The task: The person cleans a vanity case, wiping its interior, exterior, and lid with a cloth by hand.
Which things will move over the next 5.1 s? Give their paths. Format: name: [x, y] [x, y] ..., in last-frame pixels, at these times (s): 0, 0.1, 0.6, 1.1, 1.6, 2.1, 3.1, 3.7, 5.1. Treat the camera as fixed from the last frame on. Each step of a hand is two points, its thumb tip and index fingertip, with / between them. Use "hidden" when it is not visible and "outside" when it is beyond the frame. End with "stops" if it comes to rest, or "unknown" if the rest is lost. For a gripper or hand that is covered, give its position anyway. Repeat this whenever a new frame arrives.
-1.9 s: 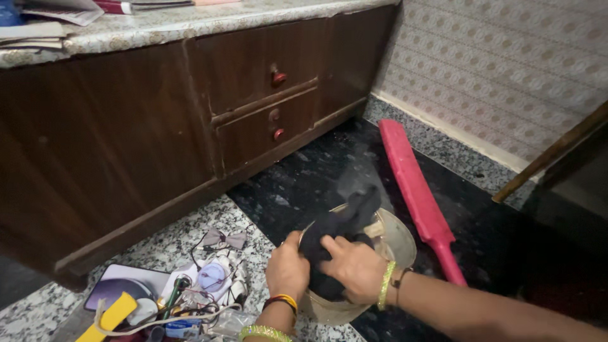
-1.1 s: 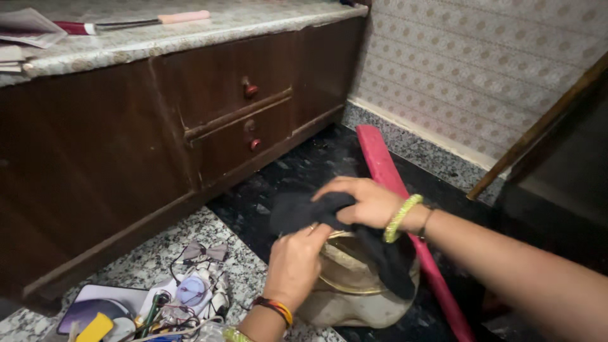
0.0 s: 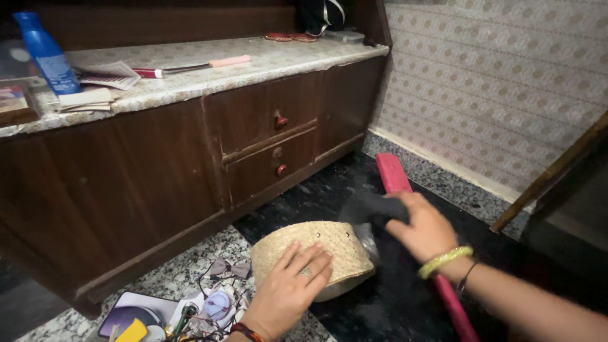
beige vanity case with clear lid: [312, 258] [297, 259] [307, 258] [306, 257] [307, 215] [302, 217] [282, 235] [299, 241] [264, 215]
black cloth: [375, 214] [340, 229] [402, 261] [386, 238] [334, 278] [381, 212] [326, 238] [397, 206] [407, 262]
left hand: [315, 286]/[329, 265] [319, 290]/[330, 270] [319, 282]/[330, 263] [265, 229]/[262, 222] [271, 254]/[280, 243] [294, 254]/[304, 249] [291, 284]/[297, 263] [291, 269]/[300, 254] [244, 218]/[257, 204]
right hand: [390, 227]/[390, 200] [363, 252]/[351, 214] [408, 247]/[411, 228] [381, 231]/[372, 200] [361, 312]/[315, 280] [355, 229]/[355, 191] [324, 295]/[295, 244] [395, 198]/[400, 170] [401, 266]/[381, 240]

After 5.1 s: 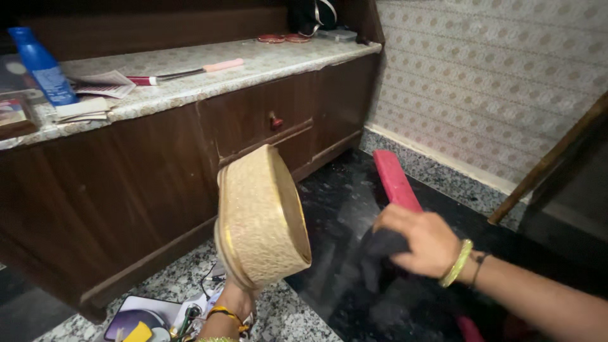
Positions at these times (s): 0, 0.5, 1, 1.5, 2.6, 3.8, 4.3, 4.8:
beige vanity case with clear lid: [261, 217] [307, 252] [302, 279] [295, 304] [314, 309] [313, 311] [316, 308] [317, 307]
black cloth: [380, 255] [381, 308] outside stops
left hand: [241, 221]/[254, 206] [293, 293]/[279, 286] [326, 307]/[297, 306] [256, 267]/[265, 253] [281, 287]/[296, 260] [298, 308]/[293, 297] [298, 294]/[299, 288] [299, 287]/[300, 286]
right hand: [396, 261]/[376, 237] [381, 296]/[373, 270] [356, 263]/[346, 245] [336, 298]/[328, 289] [328, 314]/[330, 312] [328, 302]/[326, 281] [332, 283]/[330, 277] [332, 279]/[329, 277]

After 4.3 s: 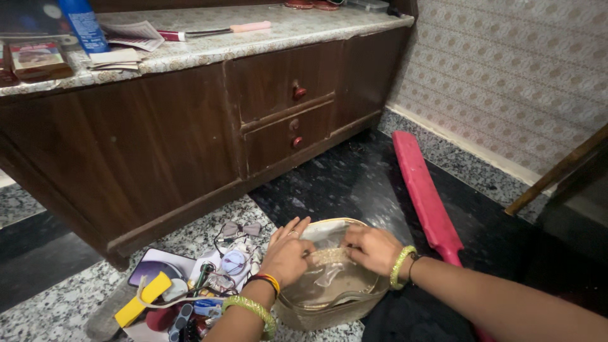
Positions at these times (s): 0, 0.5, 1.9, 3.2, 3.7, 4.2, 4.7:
beige vanity case with clear lid: [331, 276] [332, 275] [338, 262] [330, 258] [332, 265] [332, 259] [332, 257]
left hand: [313, 261]/[314, 256] [315, 255]/[315, 254] [313, 236]/[315, 221] [290, 205]/[284, 209] [286, 219]/[276, 197] [285, 218]/[270, 208] [288, 222]/[272, 208]
right hand: [349, 254]/[346, 248] [349, 249]/[345, 248] [349, 225]/[353, 221] [377, 185]/[387, 181] [372, 223]/[369, 212] [373, 221]/[373, 208] [370, 215]/[373, 202]

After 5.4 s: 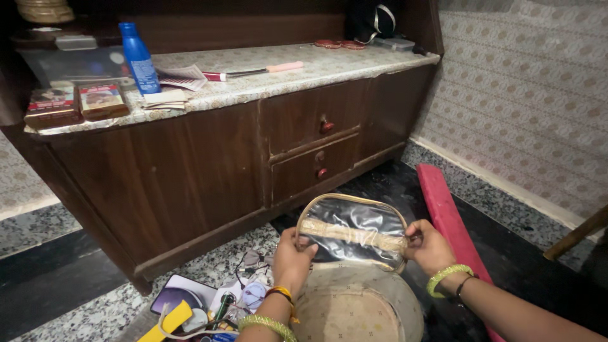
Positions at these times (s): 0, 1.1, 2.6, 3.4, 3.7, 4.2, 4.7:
black cloth: [451, 329] [451, 329] [451, 329] [451, 329] [451, 329] [451, 329] outside
left hand: [315, 248]/[302, 233] [303, 221]/[329, 234] [331, 276]/[335, 258] [347, 282]/[336, 262] [348, 282]/[337, 263] [334, 253]/[328, 244] [355, 273]/[342, 265]
right hand: [403, 253]/[408, 235] [369, 248]/[374, 246] [367, 288]/[355, 280] [382, 284]/[365, 274] [380, 289]/[363, 276] [384, 270]/[392, 267] outside/[436, 332]

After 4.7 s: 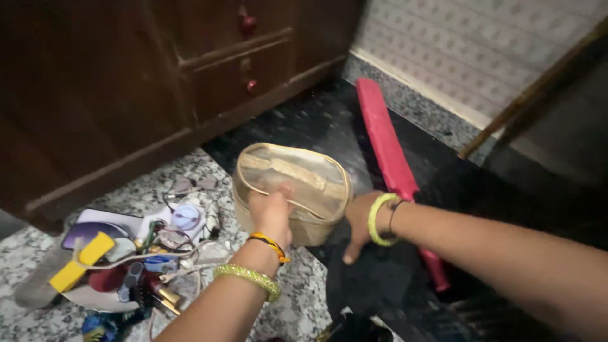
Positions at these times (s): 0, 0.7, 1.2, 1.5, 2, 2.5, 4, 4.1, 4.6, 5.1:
beige vanity case with clear lid: [293, 193] [277, 191] [302, 209] [284, 208] [299, 207] [289, 195] [286, 197] [290, 194] [273, 191] [285, 195]
black cloth: [371, 276] [274, 197] [329, 236] [258, 179] [301, 228] [335, 150] [327, 181] [304, 160] [185, 167] [317, 153]
left hand: [289, 185]/[276, 180] [262, 185]/[274, 183] [260, 181]/[274, 180] [291, 189]/[298, 193] [271, 187]/[295, 193] [303, 195]/[311, 196] [262, 186]/[291, 193] [233, 180]/[271, 187] [241, 182]/[243, 179] [254, 180]/[255, 177]
right hand: [352, 260]/[364, 228] [282, 197]/[286, 173] [348, 233]/[331, 223] [310, 176]/[303, 140] [341, 237]/[306, 209] [373, 159]/[363, 124] [353, 192]/[341, 174] [355, 177]/[328, 148] [249, 184]/[224, 157] [352, 147]/[349, 132]

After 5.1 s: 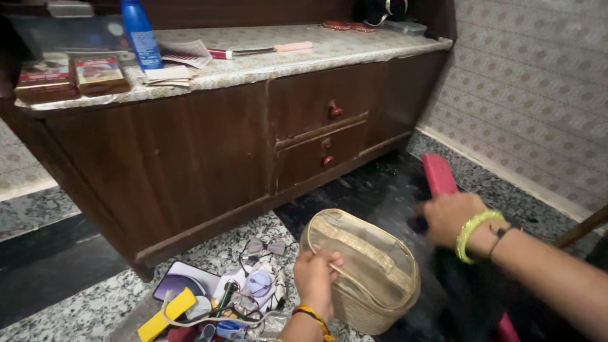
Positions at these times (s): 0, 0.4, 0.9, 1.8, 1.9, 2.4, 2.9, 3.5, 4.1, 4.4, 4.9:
beige vanity case with clear lid: [359, 272] [349, 272] [367, 283] [364, 292] [367, 290] [370, 288] [372, 292] [364, 288] [361, 274] [371, 283] [366, 276]
black cloth: [439, 256] [363, 258] [431, 326] [368, 251] [373, 258] [404, 269] outside [425, 336] [377, 308] outside outside
left hand: [330, 253]/[329, 249] [335, 254]/[327, 239] [339, 254]/[334, 238] [330, 247]/[332, 233] [331, 246]/[335, 232] [334, 245]/[337, 235] [337, 246]/[336, 236] [335, 246]/[337, 234] [331, 243]/[341, 233] [330, 244]/[336, 234] [332, 241]/[310, 228]
right hand: [433, 232]/[427, 216] [343, 248]/[339, 212] [419, 322]/[400, 315] [366, 250]/[341, 226] [359, 261]/[336, 241] [393, 259]/[374, 229] [436, 320]/[412, 313] [420, 332]/[398, 310] [358, 291]/[361, 261] [433, 332]/[426, 320] [394, 295]/[396, 241]

